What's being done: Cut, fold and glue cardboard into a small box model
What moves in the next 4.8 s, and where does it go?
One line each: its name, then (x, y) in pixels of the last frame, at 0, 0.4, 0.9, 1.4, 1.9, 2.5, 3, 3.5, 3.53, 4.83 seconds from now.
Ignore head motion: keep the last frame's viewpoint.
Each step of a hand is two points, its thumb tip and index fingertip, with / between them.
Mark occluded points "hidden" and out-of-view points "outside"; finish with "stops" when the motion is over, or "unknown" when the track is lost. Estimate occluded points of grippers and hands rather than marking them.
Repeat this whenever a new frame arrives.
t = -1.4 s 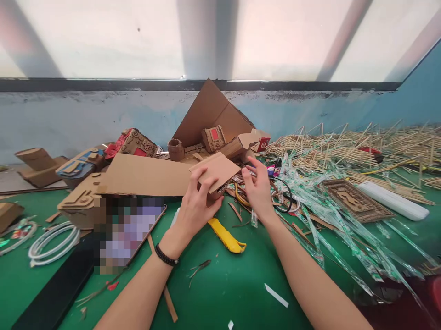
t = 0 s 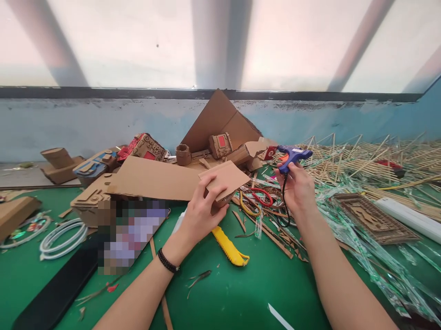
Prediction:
small open cardboard box: (222, 199) (223, 201) (231, 207) (230, 207) (230, 209) (225, 205) (229, 199) (229, 208) (229, 208) hidden
small flat cardboard piece: (226, 179) (230, 181) (235, 184) (231, 186) (228, 185) (219, 175) (226, 169) (223, 172) (223, 172) hidden
blue hot glue gun: (292, 158) (286, 149) (278, 160) (277, 166) (274, 175) (264, 177) (264, 177) (259, 177) (257, 177) (275, 173)
yellow utility knife: (229, 247) (229, 247) (229, 247) (229, 247) (229, 247) (229, 247) (229, 247) (220, 245) (220, 245) (226, 245)
left hand: (223, 204)/(227, 189) (224, 206)/(226, 188) (226, 204)/(227, 190) (227, 204)/(224, 186) (229, 208)/(219, 178) (230, 212)/(212, 168) (230, 217)/(212, 170) (214, 198)/(215, 180) (212, 195)/(215, 180) unknown
right hand: (289, 163)/(290, 162) (285, 163)/(284, 157) (279, 163)/(276, 170) (272, 169)/(267, 170) (265, 173)/(256, 180) (257, 176)/(252, 181) (254, 178)/(251, 181) (250, 181)/(247, 183) (249, 182)/(247, 183) (264, 176)/(259, 181)

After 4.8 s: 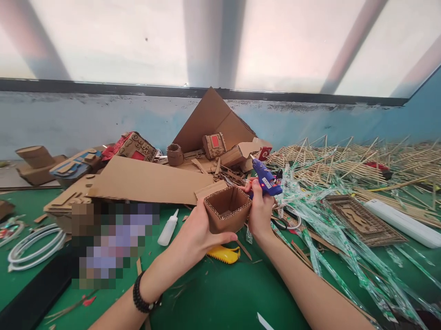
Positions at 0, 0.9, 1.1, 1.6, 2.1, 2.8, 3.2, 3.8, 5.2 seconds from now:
blue hot glue gun: (265, 178) (254, 188) (249, 196) (243, 199) (242, 201) (243, 199) (245, 195) (247, 191) (254, 181)
right hand: (256, 180)/(251, 184) (240, 194)/(238, 196) (234, 202)/(233, 205) (226, 205)/(232, 211) (226, 206)/(232, 211) (227, 204)/(233, 214) (228, 199)/(238, 215) (232, 193)/(243, 217) (241, 183)/(245, 205)

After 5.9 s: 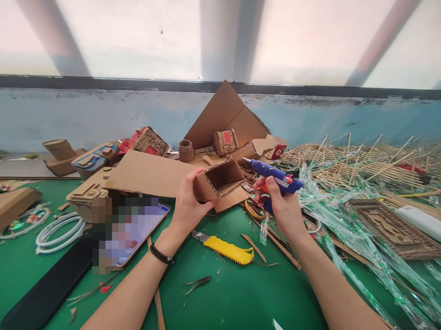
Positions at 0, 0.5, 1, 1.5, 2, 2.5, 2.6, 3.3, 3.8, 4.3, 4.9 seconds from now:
small open cardboard box: (218, 181) (219, 184) (222, 187) (222, 187) (222, 185) (214, 178) (214, 178) (219, 184) (222, 185) (220, 183) (210, 174)
blue hot glue gun: (275, 176) (271, 180) (268, 183) (268, 182) (271, 179) (264, 180) (264, 179) (275, 179) (271, 180) stops
left hand: (213, 197)/(203, 170) (212, 198)/(204, 171) (211, 201)/(209, 174) (213, 200)/(209, 173) (211, 200)/(208, 173) (210, 193)/(199, 169) (210, 193)/(198, 168) (213, 199)/(206, 172) (212, 200)/(208, 173) (212, 198)/(206, 172) (212, 190)/(193, 167)
right hand: (265, 177)/(258, 186) (260, 181)/(261, 197) (254, 185)/(262, 206) (254, 182)/(264, 203) (257, 179)/(266, 205) (251, 182)/(260, 200) (251, 182)/(258, 199) (261, 178)/(267, 203) (257, 181)/(266, 201) (255, 182)/(265, 200) (255, 181)/(257, 197)

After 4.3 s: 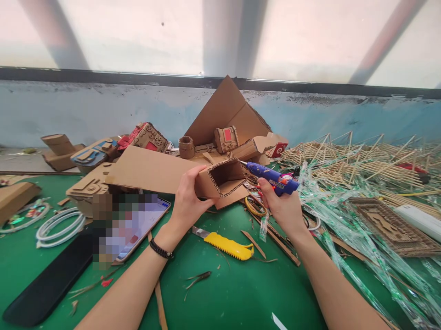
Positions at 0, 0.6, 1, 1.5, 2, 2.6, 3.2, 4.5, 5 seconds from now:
small open cardboard box: (220, 180) (211, 171) (211, 172) (213, 174) (219, 181) (223, 184) (222, 184) (210, 172) (192, 157)
blue hot glue gun: (271, 177) (269, 176) (266, 176) (278, 178) (259, 191) (261, 192) (260, 193) (259, 191) (269, 188)
left hand: (212, 194)/(207, 168) (213, 186)/(194, 164) (213, 186)/(194, 164) (215, 188)/(197, 166) (214, 194)/(207, 169) (215, 197)/(213, 172) (214, 197)/(212, 171) (214, 187)/(197, 164) (203, 175)/(177, 158)
right hand: (257, 178)/(266, 197) (257, 177)/(258, 194) (253, 181)/(252, 180) (263, 177)/(262, 184) (246, 195)/(246, 201) (243, 195)/(250, 202) (241, 197)/(248, 202) (244, 194)/(257, 202) (276, 195)/(271, 184)

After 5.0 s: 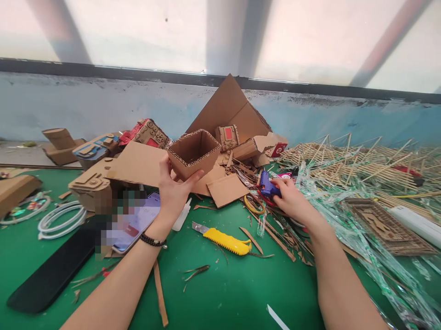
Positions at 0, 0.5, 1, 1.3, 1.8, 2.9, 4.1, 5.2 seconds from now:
small open cardboard box: (194, 154) (186, 152) (179, 154) (174, 151) (166, 151) (204, 161) (219, 176) (226, 186)
small white glue bottle: (182, 215) (182, 215) (182, 215) (182, 215) (179, 218) (309, 147) (262, 164) (256, 172)
left hand: (204, 171)/(179, 154) (197, 166)/(171, 151) (183, 160)/(164, 150) (179, 159)/(160, 148) (175, 157)/(154, 149) (206, 181)/(186, 156) (219, 191)/(204, 164) (230, 202)/(219, 172)
right hand: (275, 194)/(270, 183) (232, 203)/(225, 189) (230, 206)/(220, 193) (224, 207)/(219, 193) (181, 223)/(181, 221) (328, 139)/(335, 127) (282, 153)/(263, 160) (265, 157)/(264, 174)

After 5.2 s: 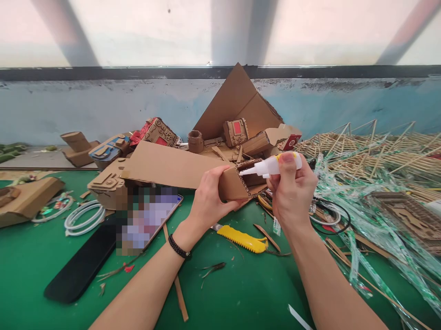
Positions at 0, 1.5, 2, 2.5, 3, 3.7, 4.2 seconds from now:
small open cardboard box: (239, 182) (236, 176) (233, 173) (232, 171) stops
small white glue bottle: (273, 166) (272, 168) (271, 170) (275, 169) (281, 167) (292, 159) (298, 154)
left hand: (244, 198)/(231, 168) (237, 193)/(224, 164) (235, 189)/(219, 161) (234, 187)/(217, 160) (233, 186)/(215, 158) (233, 186)/(214, 159) (230, 179)/(213, 159)
right hand: (284, 150)/(281, 168) (285, 150)/(279, 171) (280, 152)/(278, 173) (286, 150)/(283, 172) (293, 147)/(288, 170) unknown

